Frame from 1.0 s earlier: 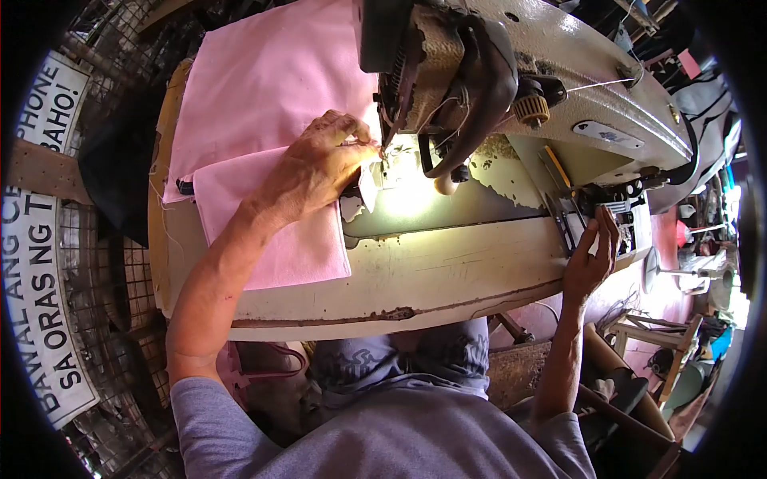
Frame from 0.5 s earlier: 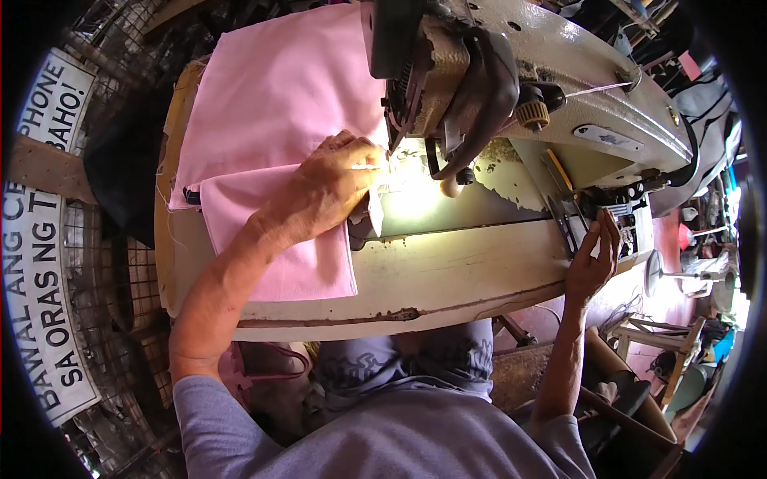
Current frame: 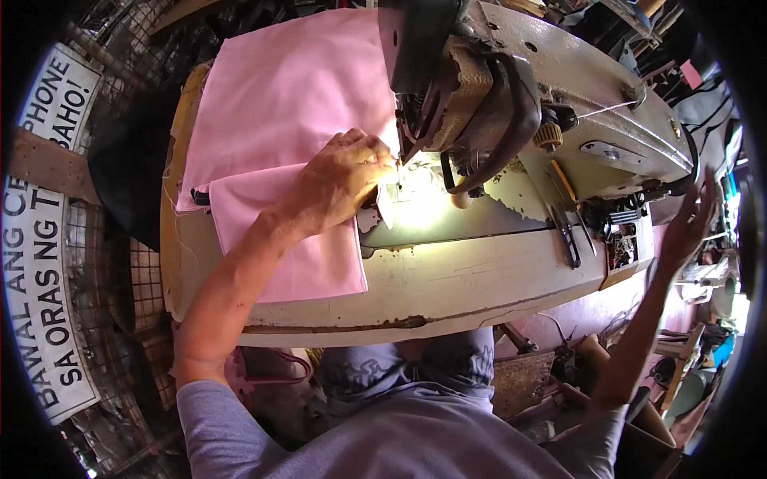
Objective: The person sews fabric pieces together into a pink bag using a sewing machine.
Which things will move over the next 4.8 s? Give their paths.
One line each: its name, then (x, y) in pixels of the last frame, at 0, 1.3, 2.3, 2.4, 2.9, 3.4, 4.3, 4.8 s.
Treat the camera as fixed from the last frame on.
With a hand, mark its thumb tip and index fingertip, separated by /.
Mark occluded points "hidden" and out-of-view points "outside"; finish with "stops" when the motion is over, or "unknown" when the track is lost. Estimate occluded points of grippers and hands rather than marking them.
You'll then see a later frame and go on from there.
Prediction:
pink fabric bag panel: (294, 146) (237, 180) (213, 251) (213, 250) (211, 248) (213, 248) (213, 256) (214, 244)
black thread snips: (567, 237) (567, 237) (567, 237) (567, 237) (330, 221) (326, 229) (415, 270) (386, 288)
sewing machine handwheel: (689, 158) (685, 155) (692, 178) stops
left hand: (375, 181)/(391, 173) (308, 169)/(323, 133) (293, 221)/(284, 189) (295, 222)/(284, 191) (294, 221)/(285, 190) (298, 226)/(289, 190) (315, 252)/(311, 216) (334, 241)/(339, 221)
right hand: (694, 184)/(706, 167) (669, 116)/(664, 103) (575, 228)/(575, 219) (578, 223)/(580, 215) (342, 224)/(348, 204) (334, 231)/(344, 218) (410, 262)/(423, 241) (375, 282)/(382, 254)

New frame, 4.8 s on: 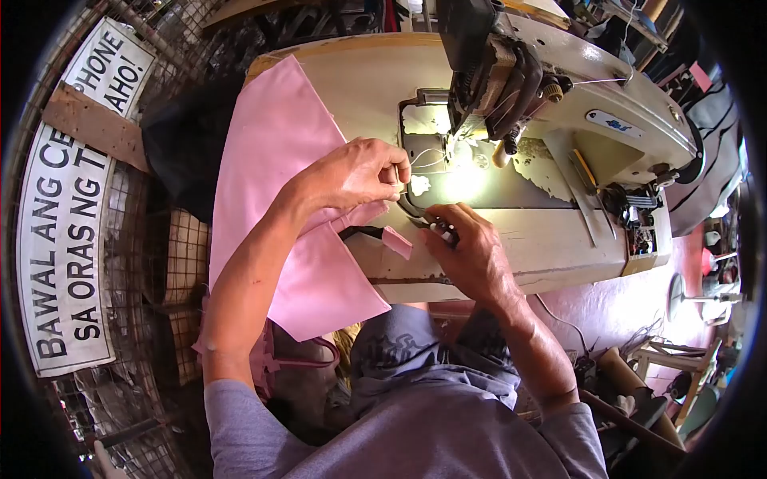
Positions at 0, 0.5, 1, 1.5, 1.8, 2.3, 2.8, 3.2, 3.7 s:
pink fabric bag panel: (283, 192) (280, 192) (282, 193) (279, 204) (278, 204) (279, 203) (288, 204) (334, 207) (301, 228)
black thread snips: (440, 228) (405, 196) (402, 188) (386, 189) (385, 189) (391, 182) (411, 216) (450, 206) (313, 302)
left hand: (393, 196)/(397, 182) (392, 187)/(400, 174) (392, 179)/(399, 167) (378, 167)/(379, 162) (372, 164)/(374, 160) (315, 162)/(324, 144) (381, 198)/(394, 166) (187, 274)/(199, 261) (259, 304)/(262, 289)
right hand: (426, 234)/(432, 211) (391, 213)/(398, 205) (383, 204)/(392, 195) (381, 196)/(391, 188) (378, 193)/(389, 183) (380, 183)/(399, 164) (412, 215)/(411, 206) (465, 194)/(463, 176) (342, 287)/(329, 257)

